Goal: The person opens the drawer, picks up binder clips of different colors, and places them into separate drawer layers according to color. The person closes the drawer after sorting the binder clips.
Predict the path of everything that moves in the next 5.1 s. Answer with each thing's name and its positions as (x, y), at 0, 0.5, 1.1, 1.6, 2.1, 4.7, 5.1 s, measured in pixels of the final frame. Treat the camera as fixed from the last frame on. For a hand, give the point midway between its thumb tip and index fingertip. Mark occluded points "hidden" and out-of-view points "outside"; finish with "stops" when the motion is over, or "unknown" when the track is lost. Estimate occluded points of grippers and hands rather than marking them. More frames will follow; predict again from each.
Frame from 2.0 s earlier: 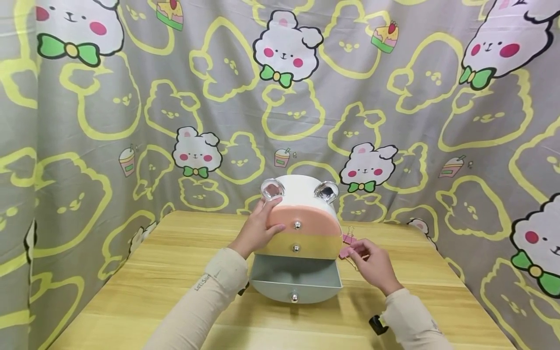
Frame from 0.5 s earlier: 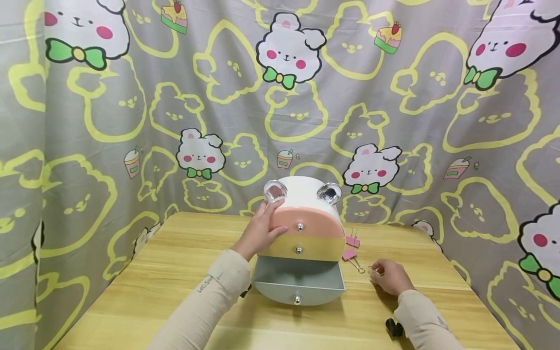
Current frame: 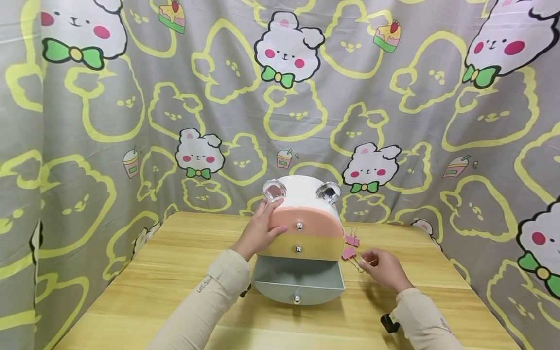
small dark binder clip: (361, 259) (352, 258) (340, 256) (330, 264) (286, 280) stops
right hand: (362, 264) (351, 260) (343, 265) (330, 270) (342, 264) unknown

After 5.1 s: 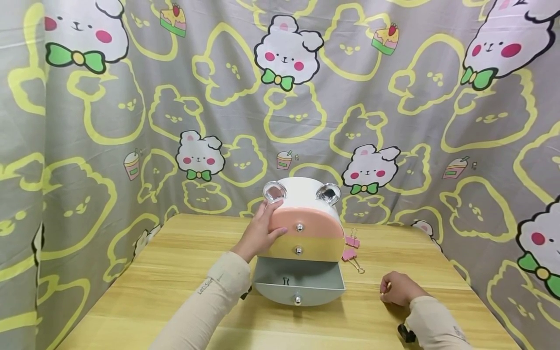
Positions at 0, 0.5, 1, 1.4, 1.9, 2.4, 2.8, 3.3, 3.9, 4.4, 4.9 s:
small yellow binder clip: (385, 291) (379, 282) (372, 276) (357, 271) (343, 272) (295, 282) stops
large pink binder clip: (350, 256) (350, 256) (350, 256) (350, 256) (350, 256) (350, 256) (350, 256) (350, 255) (359, 279) (356, 272) (340, 271)
right hand: (385, 299) (377, 291) (362, 280) (349, 275) (335, 276) (336, 272) (352, 260) (359, 277) (358, 285) (356, 277) (342, 280)

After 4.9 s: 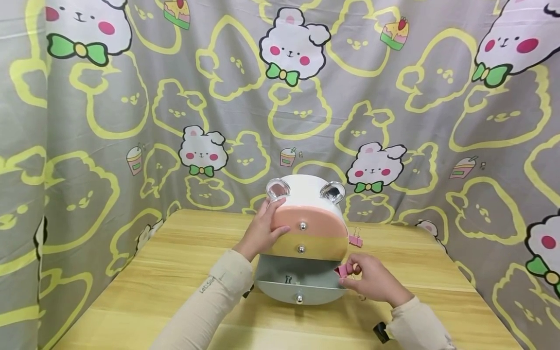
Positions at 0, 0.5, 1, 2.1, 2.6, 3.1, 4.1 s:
large pink binder clip: (344, 271) (330, 269) (291, 264) stops
large pink binder clip: (355, 240) (355, 240) (355, 240) (354, 239) (360, 257) (361, 254) (331, 270)
right hand: (346, 280) (329, 279) (344, 269) (358, 249) (365, 261) (365, 259) (333, 278)

